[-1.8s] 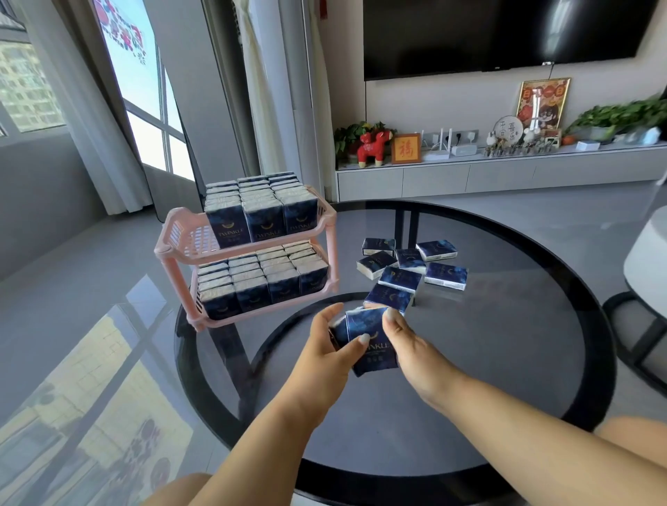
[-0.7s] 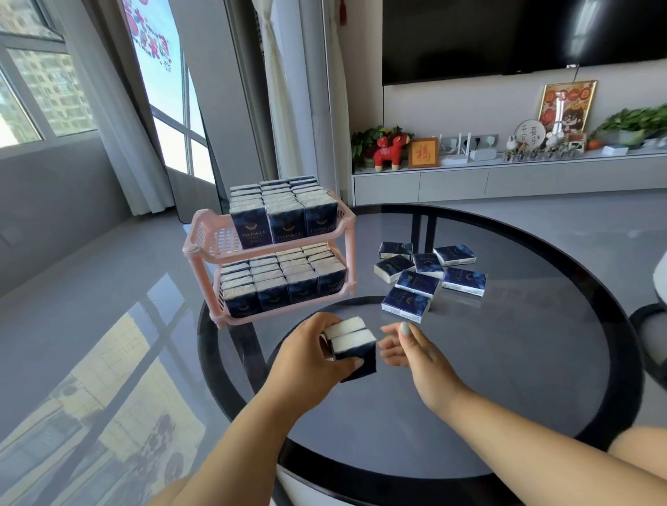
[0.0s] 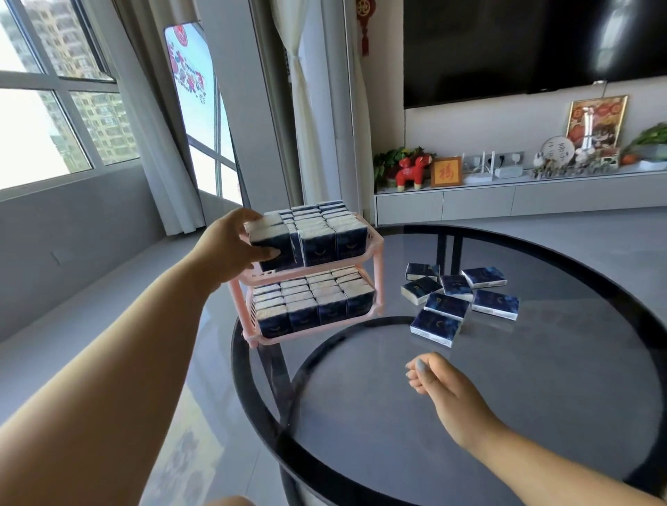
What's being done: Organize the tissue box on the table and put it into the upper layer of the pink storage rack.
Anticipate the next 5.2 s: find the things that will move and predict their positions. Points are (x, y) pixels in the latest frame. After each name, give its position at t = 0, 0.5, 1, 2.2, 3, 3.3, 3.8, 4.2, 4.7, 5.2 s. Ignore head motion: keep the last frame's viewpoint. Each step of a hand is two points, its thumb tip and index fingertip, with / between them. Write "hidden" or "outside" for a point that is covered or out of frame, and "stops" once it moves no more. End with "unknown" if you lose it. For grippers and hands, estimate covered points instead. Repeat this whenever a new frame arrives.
pair of dark blue tissue packs: (271, 241) (280, 245) (284, 248) stops
dark blue tissue pack: (495, 304) (495, 304) (495, 304) (495, 304) (495, 304) (487, 299) (474, 372) (418, 371) (382, 342) (387, 333)
dark blue tissue pack: (435, 327) (435, 327) (435, 327) (435, 327) (435, 327) (435, 327) (435, 327) (433, 324) (438, 333) (415, 348)
left hand: (274, 255)/(264, 221) (287, 257)/(277, 226) (287, 256)/(277, 227) (369, 296)/(363, 285) (423, 363)/(400, 335) (419, 359)/(398, 336) (420, 358)/(406, 340) (435, 382)/(412, 353) (380, 338)/(371, 316) (379, 347)/(381, 301)
right hand: (419, 360)/(409, 375) (414, 365)/(407, 378) (412, 368)/(406, 378) (415, 357)/(409, 377) (504, 290)/(497, 307) (478, 298)/(484, 288) (467, 387)/(460, 357) (438, 330)/(445, 313) (435, 339)/(451, 323) (420, 343)/(426, 326)

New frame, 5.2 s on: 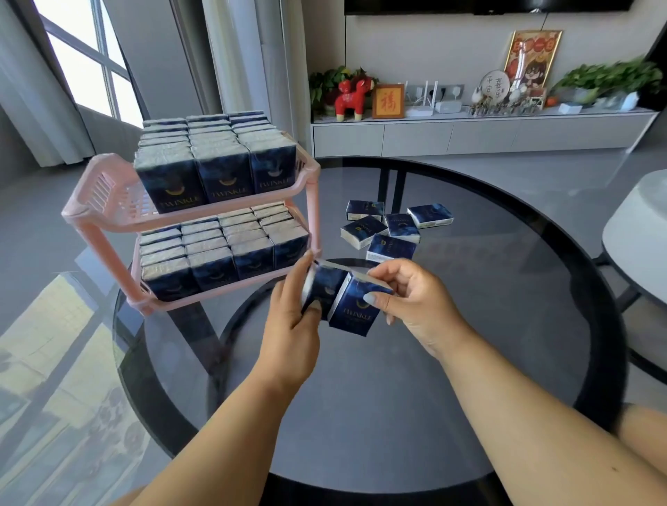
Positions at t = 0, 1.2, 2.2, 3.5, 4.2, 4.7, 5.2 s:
dark blue tissue pack: (324, 288) (309, 278) (314, 273) (224, 274) (63, 112) (112, 126) (123, 144)
dark blue tissue pack: (357, 304) (324, 289) (325, 283) (236, 284) (75, 125) (119, 137) (129, 153)
dark blue tissue pack: (392, 248) (385, 256) (340, 295) (247, 307) (81, 142) (122, 153) (130, 170)
left hand: (314, 305)/(316, 249) (324, 300)/(305, 278) (342, 311)/(313, 271) (267, 318)/(231, 268) (101, 157)/(74, 119) (136, 166)/(116, 131) (143, 185)/(126, 139)
right hand: (363, 298)/(371, 277) (395, 246)/(376, 259) (355, 269)/(335, 258) (287, 294)/(257, 279) (249, 324)/(262, 324) (252, 318)/(263, 329) (251, 318)/(264, 331)

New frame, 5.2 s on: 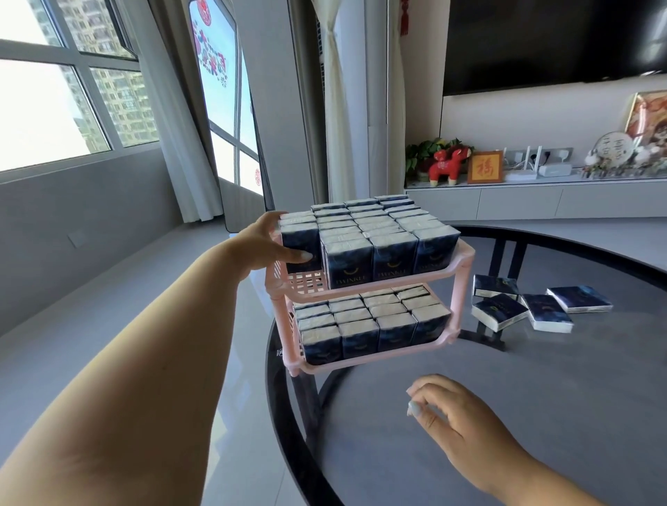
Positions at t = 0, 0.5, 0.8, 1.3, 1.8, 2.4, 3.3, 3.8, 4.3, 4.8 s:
dark blue tissue pack: (500, 312) (500, 312) (500, 312) (500, 312) (500, 312) (500, 312) (511, 372) (517, 404) (514, 448) (504, 478)
dark blue tissue pack: (546, 313) (546, 313) (546, 313) (546, 313) (546, 313) (546, 313) (546, 313) (546, 313) (546, 313) (553, 454)
dark blue tissue pack: (495, 287) (495, 287) (495, 287) (495, 287) (495, 287) (495, 287) (521, 337) (502, 406) stops
dark blue tissue pack: (578, 298) (578, 298) (578, 298) (578, 298) (578, 298) (564, 300) (588, 304) (571, 340) (564, 373) (589, 423)
left hand: (309, 259)/(295, 219) (310, 258)/(291, 217) (311, 264)/(291, 205) (324, 188)/(284, 160) (533, 309)/(523, 292) (549, 363)/(498, 321) (543, 383)/(504, 334) (531, 379)/(497, 341) (529, 415)/(506, 373) (538, 484)/(477, 416)
right hand: (418, 404)/(412, 414) (416, 403)/(415, 417) (418, 403)/(415, 416) (417, 398)/(422, 418) (504, 354)/(504, 373) (553, 280)/(568, 272) (516, 343)/(510, 319) (569, 292)/(577, 315) (532, 373)/(525, 350) (569, 425)/(599, 395)

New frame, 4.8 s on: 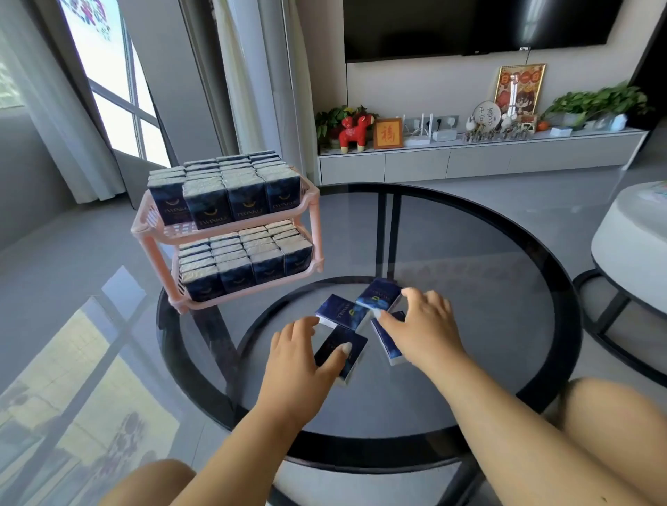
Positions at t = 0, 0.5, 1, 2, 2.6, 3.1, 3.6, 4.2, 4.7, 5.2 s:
dark blue tissue pack: (343, 353) (318, 326) (320, 327) (312, 330) (294, 320) (315, 335) (276, 313) (129, 163) (166, 189) (169, 193)
dark blue tissue pack: (390, 338) (379, 321) (345, 332) (325, 347) (310, 327) (320, 356) (286, 330) (141, 181) (172, 204) (174, 209)
left hand: (346, 341)/(318, 311) (303, 326)/(318, 327) (311, 328)/(335, 324) (318, 346)/(307, 317) (309, 337)/(289, 322) (321, 363)/(304, 315) (285, 337)/(269, 310) (139, 185)/(118, 159) (168, 207)/(158, 178) (169, 218)/(164, 180)
right hand: (378, 306)/(405, 286) (368, 311)/(374, 302) (336, 320)/(344, 297) (328, 332)/(326, 312) (321, 339)/(323, 309) (314, 348)/(311, 315) (318, 310)/(297, 306) (299, 334)/(286, 353) (297, 331)/(290, 354) (299, 330)/(292, 354)

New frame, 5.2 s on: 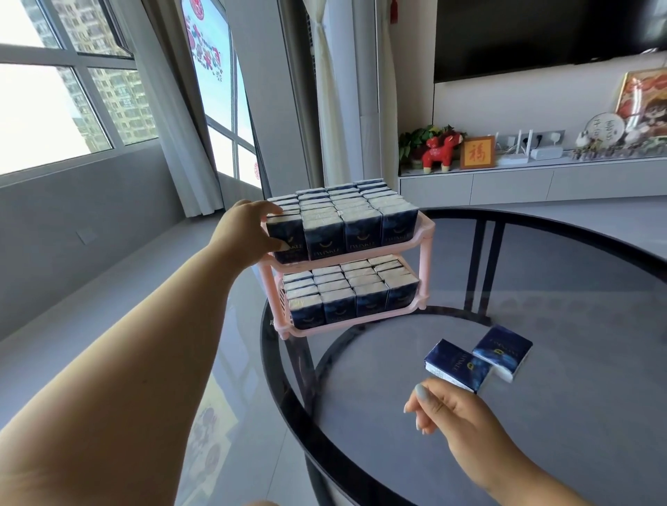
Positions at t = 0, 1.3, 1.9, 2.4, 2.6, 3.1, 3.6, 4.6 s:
dark blue tissue pack: (457, 366) (457, 366) (469, 370) (427, 365) (425, 360) (473, 372) (484, 363) (274, 204)
dark blue tissue pack: (502, 352) (502, 352) (498, 349) (522, 351) (541, 348) (509, 382) (483, 387) (279, 223)
left hand: (282, 246)/(280, 210) (372, 260)/(354, 243) (491, 397)/(458, 341) (392, 340)/(415, 345) (390, 334)/(425, 352) (460, 392)/(459, 379) (487, 395)/(458, 365) (276, 240)/(270, 193)
right hand: (426, 389)/(410, 412) (431, 375)/(423, 404) (500, 372)/(499, 328) (537, 345)/(516, 343) (579, 332)/(544, 341) (519, 340)/(520, 356) (515, 361)/(474, 346) (512, 363)/(480, 379)

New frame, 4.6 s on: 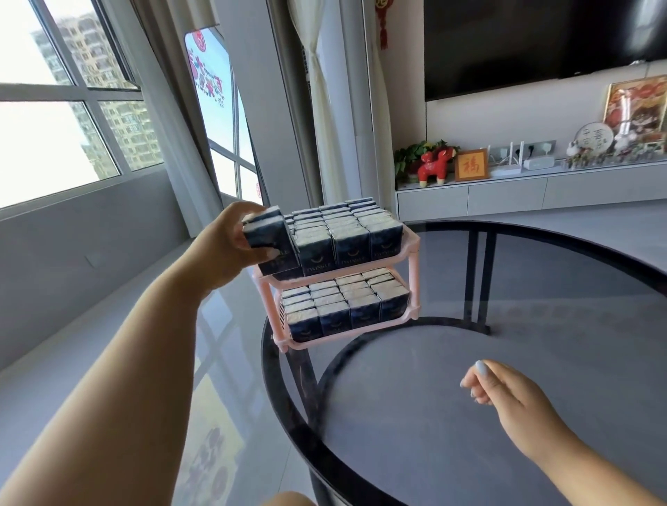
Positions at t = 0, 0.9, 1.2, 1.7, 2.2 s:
dark blue tissue pack: (266, 228) (278, 239) (286, 244) stops
dark blue tissue pack: (273, 244) (283, 254) (286, 258) (292, 259) (292, 259)
pink two-tier storage rack: (339, 274) (339, 274) (339, 274) (339, 274) (352, 272)
left hand: (272, 259)/(266, 216) (284, 260)/(274, 223) (293, 270)/(285, 229) (266, 257)/(241, 244) (303, 295)/(295, 294)
right hand: (490, 366)/(466, 383) (483, 366)/(466, 386) (482, 367)/(467, 389) (466, 332)/(453, 354) (438, 234)/(413, 249)

